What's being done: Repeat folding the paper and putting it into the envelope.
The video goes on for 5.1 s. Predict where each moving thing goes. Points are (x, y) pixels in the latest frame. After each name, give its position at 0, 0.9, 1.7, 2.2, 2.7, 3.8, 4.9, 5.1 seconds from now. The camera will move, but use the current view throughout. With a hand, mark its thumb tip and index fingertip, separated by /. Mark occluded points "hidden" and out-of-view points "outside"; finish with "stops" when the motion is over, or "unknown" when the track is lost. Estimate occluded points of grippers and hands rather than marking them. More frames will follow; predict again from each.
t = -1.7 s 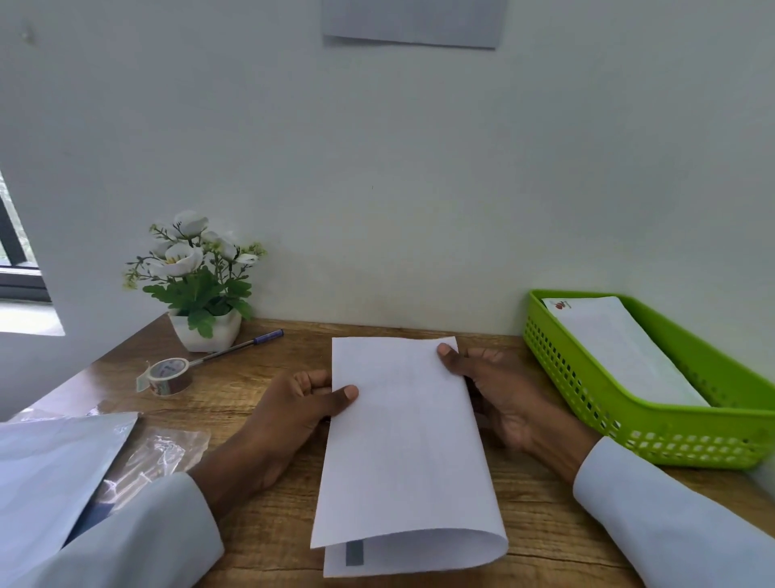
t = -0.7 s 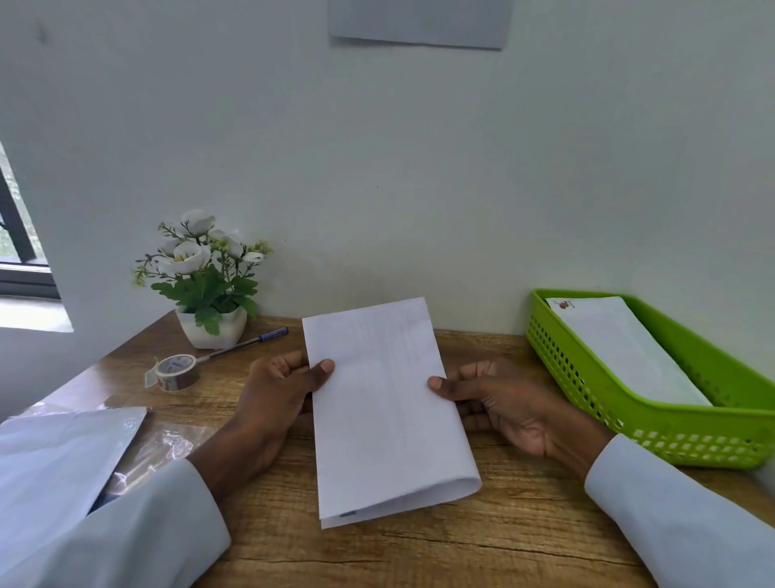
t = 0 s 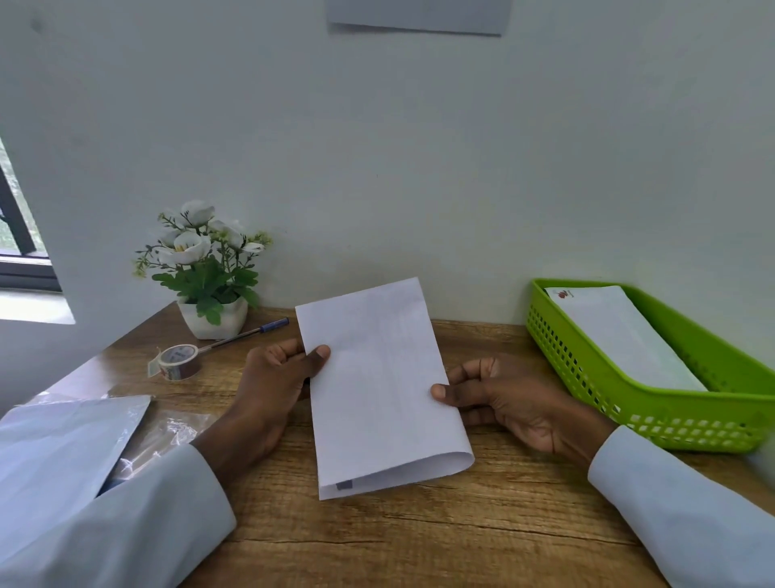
folded white paper sheet: (377, 386) (365, 367) (394, 339) (409, 381) (416, 374) (407, 345) (421, 458) (419, 460)
left hand: (325, 348)/(332, 340) (309, 336)/(313, 327) (335, 346)/(337, 339) (347, 365)/(345, 346) (342, 377)/(345, 344) (323, 314)/(353, 328) (391, 390)/(397, 374) (391, 391)/(385, 357)
right hand: (433, 396)/(434, 391) (434, 397)/(441, 401) (466, 338)/(458, 334) (456, 377)/(450, 355) (474, 366)/(462, 342) (460, 352)/(457, 338) (411, 374)/(402, 378) (408, 381)/(403, 380)

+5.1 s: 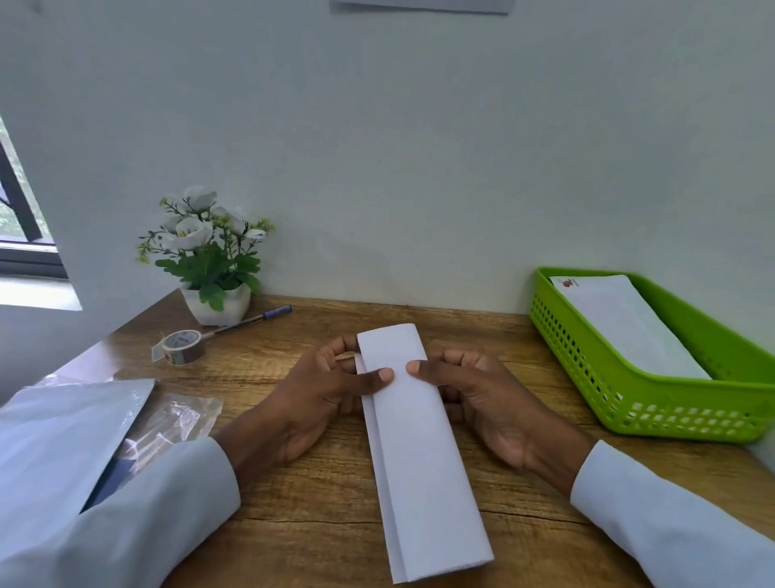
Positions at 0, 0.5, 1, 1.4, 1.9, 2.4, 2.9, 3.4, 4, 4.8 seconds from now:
folded white paper sheet: (419, 445) (415, 448) (421, 454) (417, 449) (416, 447) (412, 426) (409, 412) (394, 391) (381, 371) (420, 428)
left hand: (392, 377)/(386, 344) (385, 379)/(376, 332) (384, 388)/(386, 334) (391, 372)/(398, 356) (392, 375)/(405, 365) (374, 358)/(383, 343) (364, 349)/(373, 336) (347, 335)/(350, 321) (329, 323)/(337, 308) (395, 389)/(395, 385)
right hand: (408, 367)/(404, 366) (409, 359)/(400, 366) (409, 364)/(405, 374) (411, 361)/(412, 373) (418, 351)/(417, 366) (407, 367)/(418, 382) (404, 367)/(416, 392) (400, 372)/(412, 394) (406, 381)/(414, 392) (450, 388)/(445, 390)

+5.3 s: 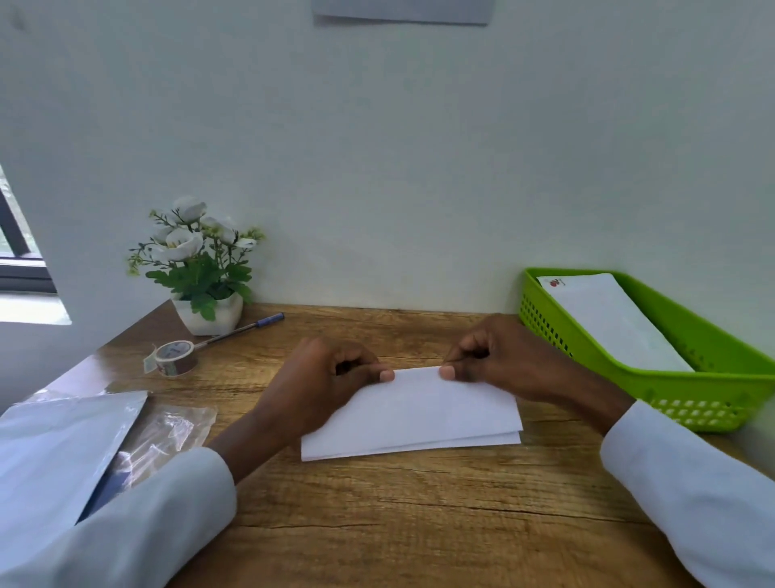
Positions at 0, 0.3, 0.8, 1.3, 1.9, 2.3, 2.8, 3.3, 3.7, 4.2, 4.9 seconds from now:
folded white paper sheet: (412, 413) (412, 405) (429, 414) (394, 423) (396, 424) (405, 425) stops
long white envelope: (58, 462) (58, 462) (58, 462) (58, 462) (58, 462) (58, 462) (58, 462) (98, 572) (109, 514) (191, 407) (300, 377)
left hand: (391, 371)/(387, 378) (356, 379)/(356, 381) (337, 385)/(307, 389) (361, 397)/(352, 390) (350, 400)/(342, 387) (316, 378)/(297, 379) (63, 417)/(27, 418) (110, 465)/(16, 396) (48, 417)/(42, 333) (208, 334)/(222, 257) (349, 327)/(381, 267)
right hand: (439, 369)/(447, 377) (466, 367)/(471, 369) (481, 385)/(493, 387) (446, 390)/(420, 384) (475, 403)/(463, 399) (386, 388)/(384, 383) (83, 422)/(95, 403) (81, 432)/(103, 388) (81, 399)/(84, 367) (257, 316)/(276, 301) (394, 329)/(404, 320)

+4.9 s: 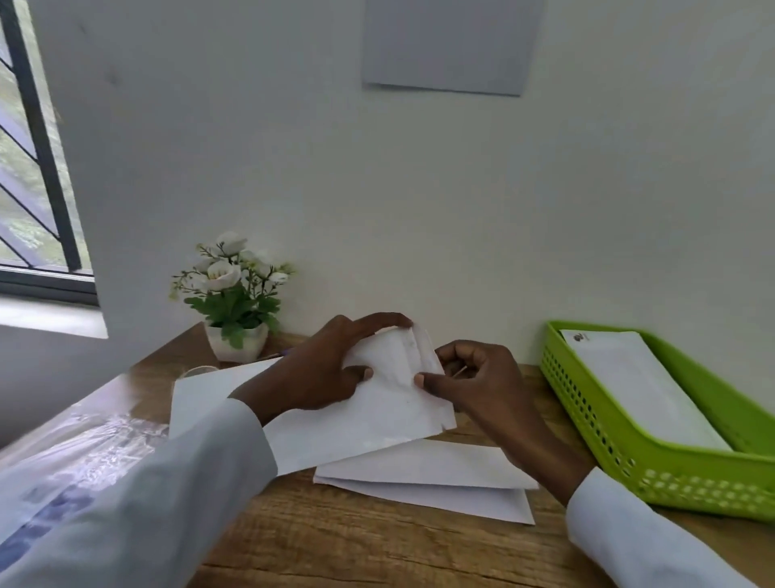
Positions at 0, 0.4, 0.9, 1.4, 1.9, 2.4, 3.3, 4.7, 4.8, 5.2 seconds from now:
folded white paper sheet: (430, 479) (430, 479) (430, 479) (430, 479) (430, 479) (430, 479) (430, 479) (508, 374) (513, 365) (504, 395)
long white envelope: (315, 410) (321, 403) (333, 377) (332, 381) (337, 376) (355, 367) (349, 367) (305, 350) (304, 351) (304, 358)
left hand: (370, 369)/(407, 314) (421, 429)/(403, 313) (407, 433)/(396, 320) (410, 436)/(403, 324) (409, 440)/(390, 316) (387, 419)/(383, 310) (369, 407)/(368, 319) (325, 390)/(318, 301) (324, 389)/(317, 302) (329, 392)/(327, 302)
right hand: (415, 375)/(425, 367) (434, 369)/(433, 358) (436, 364)/(436, 355) (425, 362)/(441, 360) (442, 351)/(434, 344) (430, 372)/(417, 352) (485, 316)/(454, 335) (522, 361)/(511, 348) (526, 352)/(517, 337) (512, 374)/(495, 360)

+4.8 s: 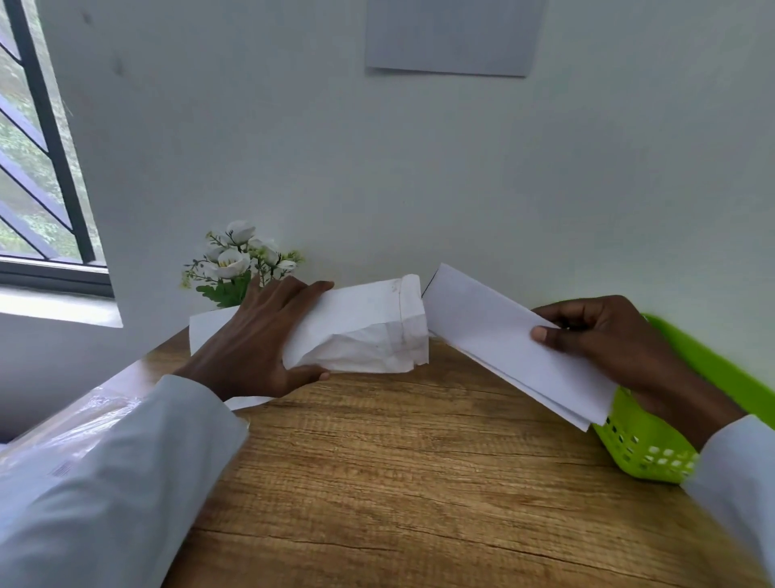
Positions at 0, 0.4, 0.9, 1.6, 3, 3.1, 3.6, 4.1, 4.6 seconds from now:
folded white paper sheet: (518, 347) (509, 376) (518, 447) hidden hidden hidden hidden hidden hidden
long white envelope: (312, 337) (315, 344) (363, 388) (359, 403) (360, 337) (380, 315) (435, 317) (427, 325) (435, 333)
left hand: (333, 371)/(325, 287) (339, 374)/(335, 288) (412, 425)/(420, 337) (410, 378)/(422, 354) (355, 280)/(365, 276) (351, 271)/(365, 267) (407, 269)/(399, 251) (414, 285)/(415, 275) (438, 306)/(433, 300)
right hand: (531, 334)/(522, 319) (517, 355)/(500, 342) (475, 394)/(450, 374) (485, 429)/(462, 405) (458, 363)/(459, 358) (477, 328)/(482, 329) (503, 286)/(533, 228) (498, 291)/(495, 279) (480, 304)/(473, 293)

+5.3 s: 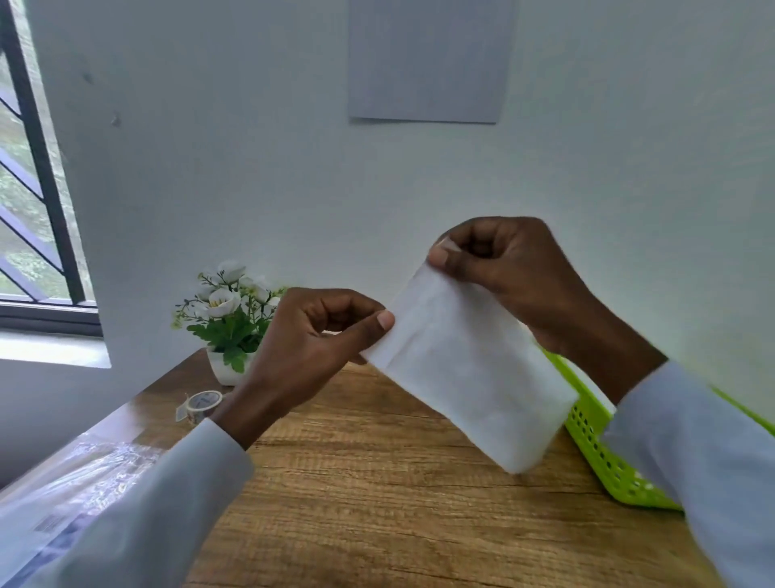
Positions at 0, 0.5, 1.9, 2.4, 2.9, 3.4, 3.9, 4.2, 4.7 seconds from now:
long white envelope: (470, 364) (439, 455) (357, 465) stops
small teal stamp sticker: hidden hidden hidden hidden (206, 392) (211, 396) (211, 405) (210, 404) (240, 356)
left hand: (391, 314)/(396, 319) (348, 400)/(348, 391) (212, 381)/(211, 379) (173, 399)/(184, 395) (197, 411)/(211, 385) (216, 410)/(218, 391) (222, 414)/(216, 391) (216, 416)/(210, 392) (215, 437)/(212, 406)
right hand: (427, 256)/(432, 260) (332, 376)/(351, 380) (264, 393)/(274, 386) (179, 416)/(182, 397) (222, 401)/(217, 393) (230, 376)/(218, 373) (212, 395)/(206, 391) (216, 392)/(209, 391) (252, 350)/(242, 345)

